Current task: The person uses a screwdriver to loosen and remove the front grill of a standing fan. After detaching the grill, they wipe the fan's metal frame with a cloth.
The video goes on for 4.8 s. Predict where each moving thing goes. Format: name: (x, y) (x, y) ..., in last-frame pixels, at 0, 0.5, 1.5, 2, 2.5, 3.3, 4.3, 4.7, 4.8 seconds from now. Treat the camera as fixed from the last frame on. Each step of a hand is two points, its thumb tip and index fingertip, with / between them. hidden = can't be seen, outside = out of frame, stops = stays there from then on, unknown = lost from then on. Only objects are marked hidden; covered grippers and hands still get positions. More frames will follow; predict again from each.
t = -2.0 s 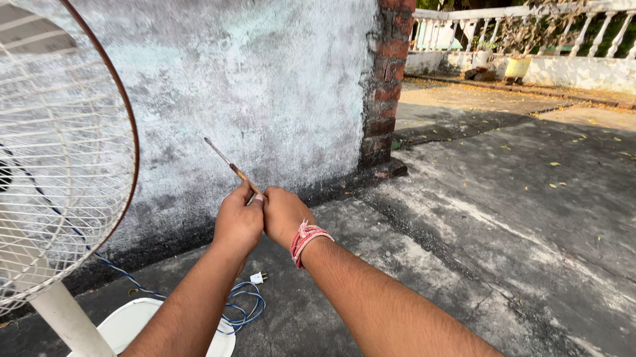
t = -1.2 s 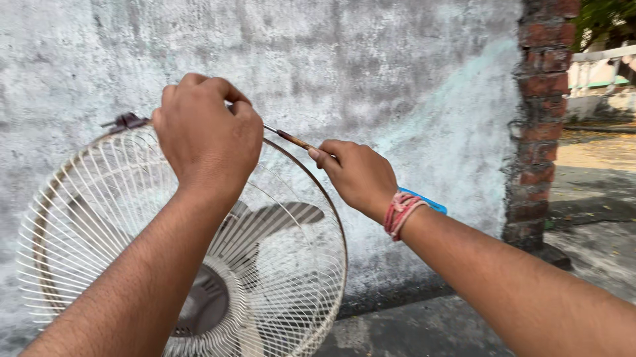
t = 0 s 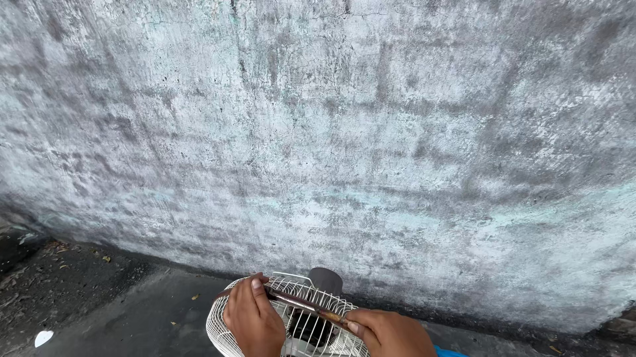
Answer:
long screwdriver with blue handle: (363, 330) (358, 330) (359, 311) (366, 306) (372, 297) (385, 298) (372, 300) (383, 297) (387, 291)
left hand: (253, 282)/(265, 280) (255, 282)/(267, 280) (260, 275)/(272, 276) (259, 275)/(272, 275) (262, 276)/(273, 276) (258, 277)/(254, 275) (250, 304)/(242, 286) stops
right hand: (356, 329)/(350, 322) (348, 325)/(347, 331) (355, 302)/(355, 323) (355, 296)/(358, 318) (350, 290)/(357, 314) (357, 291)/(371, 313) (347, 298)/(357, 319) (351, 300)/(358, 306) (357, 295)/(360, 298)

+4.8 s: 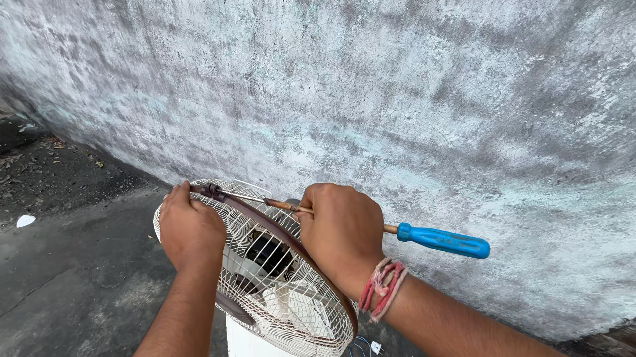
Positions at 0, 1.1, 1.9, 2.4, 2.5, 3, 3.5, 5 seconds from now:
long screwdriver with blue handle: (340, 218) (339, 221) (337, 232) (342, 215) (344, 214) (340, 229) (338, 230) (329, 237)
right hand: (302, 214)/(306, 218) (278, 211)/(296, 211) (268, 215)/(285, 220) (267, 201)/(281, 213) (270, 204)/(280, 210) (265, 201)/(280, 219) (262, 211)/(277, 217) (255, 204)/(272, 214)

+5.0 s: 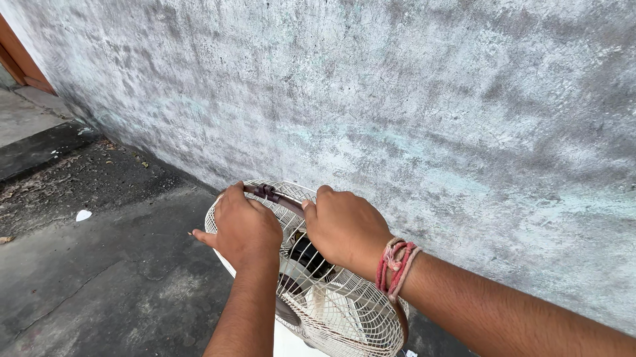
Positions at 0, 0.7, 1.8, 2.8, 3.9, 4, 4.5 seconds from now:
long screwdriver with blue handle: (383, 243) (399, 231) (407, 237) (401, 242) (402, 229) (404, 230) (380, 251)
left hand: (247, 201)/(237, 187) (247, 204)/(238, 188) (248, 205)/(238, 188) (247, 203)/(238, 185) (256, 189)/(235, 191) (276, 197)/(266, 210) (309, 199)/(315, 217)
right hand: (309, 206)/(324, 217) (327, 212)/(324, 199) (317, 216)/(330, 217) (329, 219)/(334, 232) (338, 208)/(332, 212) (337, 207)/(333, 208) (333, 230)/(346, 221)

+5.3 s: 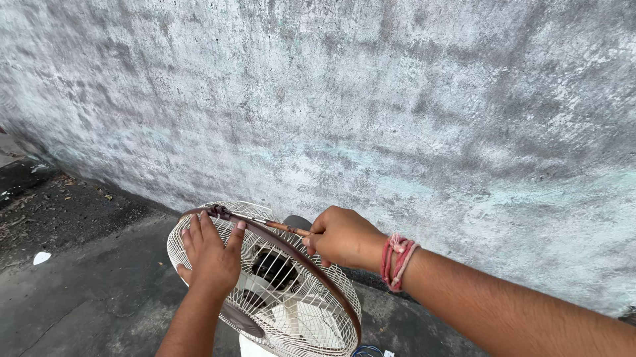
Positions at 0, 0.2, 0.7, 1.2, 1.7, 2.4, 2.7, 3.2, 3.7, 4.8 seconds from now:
long screwdriver with blue handle: (333, 241) (329, 233) (330, 234) (322, 243) (315, 243) (327, 231) (328, 237) (325, 251) (318, 269) (315, 252)
right hand: (303, 240)/(312, 253) (299, 229)/(320, 249) (300, 236)/(314, 237) (296, 237)/(308, 246) (285, 238)/(297, 246) (293, 235)/(298, 238) (292, 231)/(301, 244) (291, 242)/(295, 242) (278, 250)/(280, 266) (282, 241)/(294, 261)

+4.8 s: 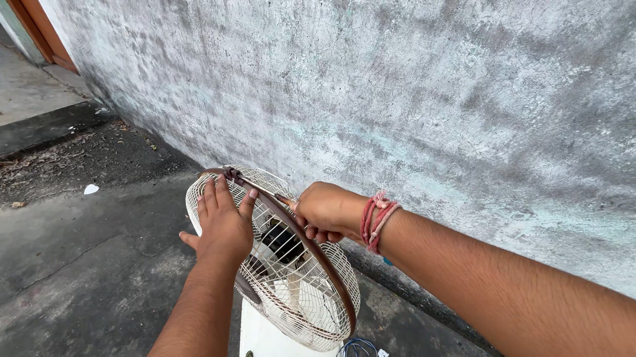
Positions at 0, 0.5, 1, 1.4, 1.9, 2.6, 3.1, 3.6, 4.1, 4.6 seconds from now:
long screwdriver with blue handle: (323, 222) (349, 199) (328, 217) (344, 209) (330, 231) (347, 204) (346, 206) (331, 217) stops
right hand: (291, 203)/(299, 226) (305, 200)/(308, 191) (292, 203)/(302, 211) (310, 206)/(308, 199) (297, 206)/(296, 218) (308, 202)/(316, 205) (311, 208)/(313, 204) (301, 203)/(298, 217) (308, 210)/(305, 197) (300, 200)/(306, 211)

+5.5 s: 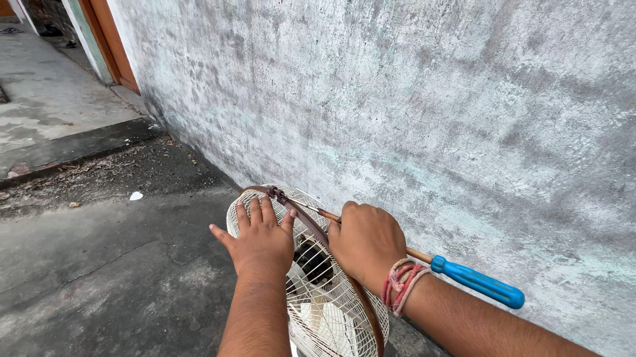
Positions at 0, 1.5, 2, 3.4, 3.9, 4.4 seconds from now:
long screwdriver with blue handle: (383, 240) (354, 246) (360, 235) (384, 226) (367, 250) (371, 241)
right hand: (335, 224)/(350, 231) (334, 227)/(325, 247) (333, 226)/(336, 234) (349, 226)/(351, 220) (335, 232)/(334, 246) (339, 236)/(345, 248)

